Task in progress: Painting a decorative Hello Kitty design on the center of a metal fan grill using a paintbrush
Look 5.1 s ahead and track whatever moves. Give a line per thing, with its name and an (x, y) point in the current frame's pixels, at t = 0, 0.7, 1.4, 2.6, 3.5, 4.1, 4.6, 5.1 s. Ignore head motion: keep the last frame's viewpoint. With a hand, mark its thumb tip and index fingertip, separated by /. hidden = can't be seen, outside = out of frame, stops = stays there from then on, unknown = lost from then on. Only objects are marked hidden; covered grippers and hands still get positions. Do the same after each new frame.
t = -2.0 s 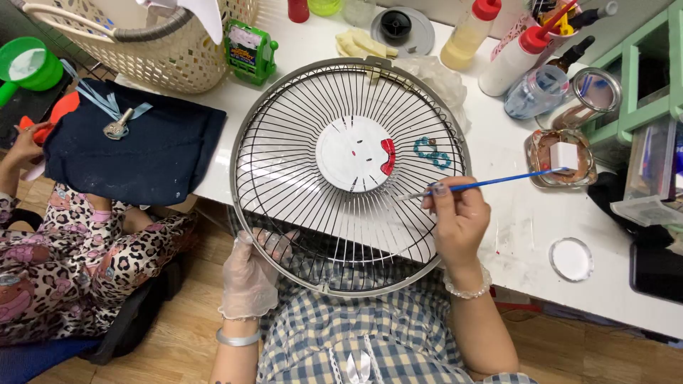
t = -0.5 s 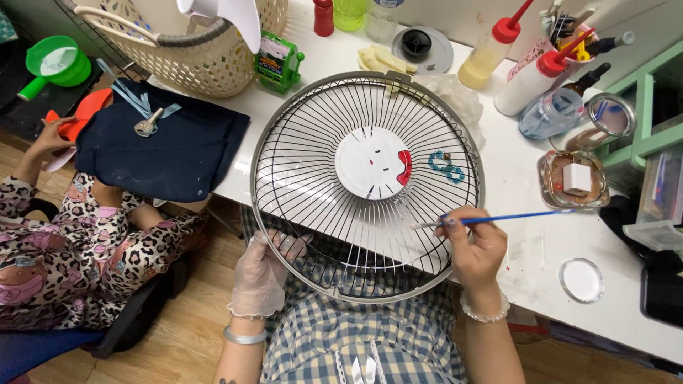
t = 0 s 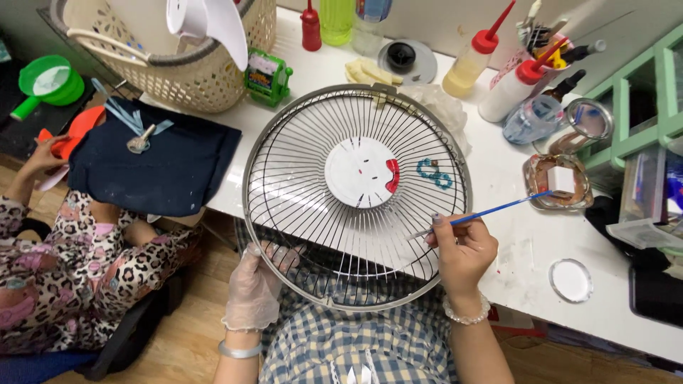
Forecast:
blue paintbrush: (482, 213) (487, 225) (496, 228) (501, 245) (506, 252) (513, 229) (511, 235) (512, 239)
right hand: (439, 216)/(440, 225) (446, 220)/(446, 228) (449, 221)/(450, 236) (457, 235)/(459, 249) (464, 244)/(465, 255) (467, 222)/(468, 232) (468, 229)/(468, 237) (470, 233)/(469, 239)

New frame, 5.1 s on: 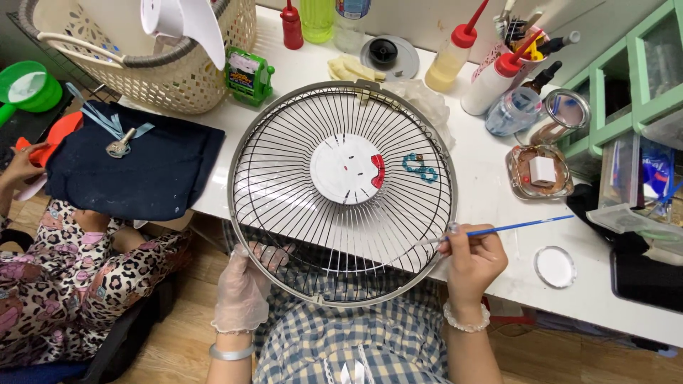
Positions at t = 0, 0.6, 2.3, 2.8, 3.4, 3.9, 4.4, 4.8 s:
blue paintbrush: (496, 229) (483, 221) hidden hidden (542, 316) (464, 200) stops
right hand: (455, 225)/(455, 231) (445, 217)/(444, 224) (405, 343)/(407, 343) unknown

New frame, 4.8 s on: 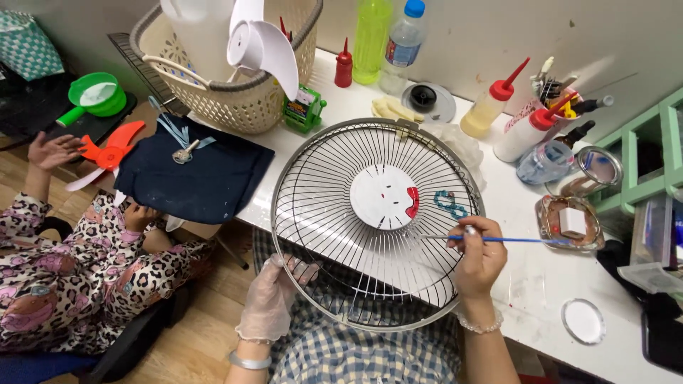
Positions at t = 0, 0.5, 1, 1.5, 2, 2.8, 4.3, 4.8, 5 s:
blue paintbrush: (491, 239) (495, 238) (501, 246) (511, 255) (541, 298) (539, 296) outside (651, 367) (667, 377)
left hand: (282, 253)/(283, 268) (284, 254)/(283, 266) (280, 251)/(284, 265) (277, 252)/(289, 261) (279, 261)/(291, 268) (296, 268)/(303, 267) unknown
right hand: (471, 231)/(463, 222) (475, 227)/(467, 221) (476, 232)/(469, 226) (484, 243)/(478, 234) (534, 286)/(532, 281) (534, 282)/(527, 280) (648, 352)/(650, 352) (618, 336)/(624, 332) (635, 344)/(640, 343)

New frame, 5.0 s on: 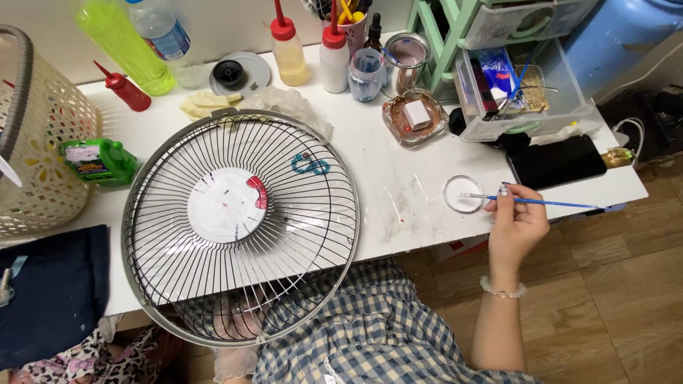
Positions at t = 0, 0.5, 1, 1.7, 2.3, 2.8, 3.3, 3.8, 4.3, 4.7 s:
blue paintbrush: (534, 202) (521, 202) (418, 209) (323, 162) (322, 162) (321, 163) (332, 164) (336, 167) (349, 173) (352, 170)
round metal fan grill with Hello Kitty center: hidden (238, 221) (262, 216) stops
right hand: (504, 190)/(506, 187) (490, 193)/(493, 190) (401, 214)/(400, 204) (304, 183)/(305, 187) (302, 180)/(302, 184) (299, 180)/(300, 183) (312, 180)/(313, 184) (315, 181)/(315, 184) (322, 189)/(320, 191) (327, 186)/(326, 188)

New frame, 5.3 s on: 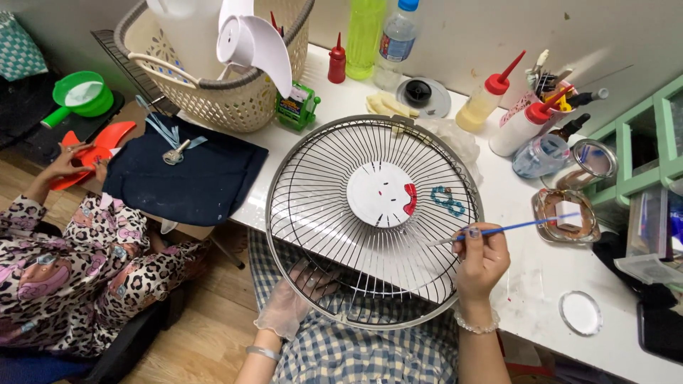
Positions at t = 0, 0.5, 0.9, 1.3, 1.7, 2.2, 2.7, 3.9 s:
blue paintbrush: (503, 229) (505, 238) (507, 239) (502, 228) (496, 233) (505, 236) (476, 211) (497, 221)
left hand: (296, 278)/(311, 263) (295, 277)/(310, 262) (304, 267)/(307, 266) stops
right hand: (474, 229)/(469, 231) (476, 234)/(469, 236) (483, 234)/(479, 240) (472, 226)/(471, 236) (469, 232)/(468, 240) (475, 236)/(474, 242) (443, 211)/(449, 222) (461, 217)/(464, 222)

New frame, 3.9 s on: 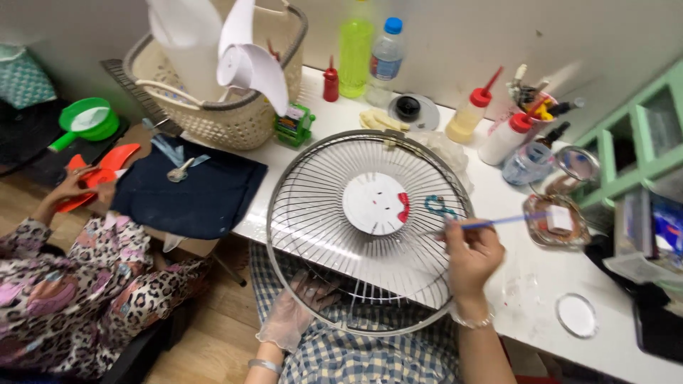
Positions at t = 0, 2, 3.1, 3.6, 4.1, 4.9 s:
blue paintbrush: (486, 223) hidden hidden (523, 270) (506, 249) (513, 251)
round metal fan grill with Hello Kitty center: (372, 224) (392, 208) (384, 210) (386, 218) (367, 223) (365, 223)
left hand: (302, 278)/(304, 279) (307, 276)/(321, 272) (304, 280)/(308, 281) (304, 294)/(318, 276) (306, 276)/(314, 280) (307, 275)/(321, 270)

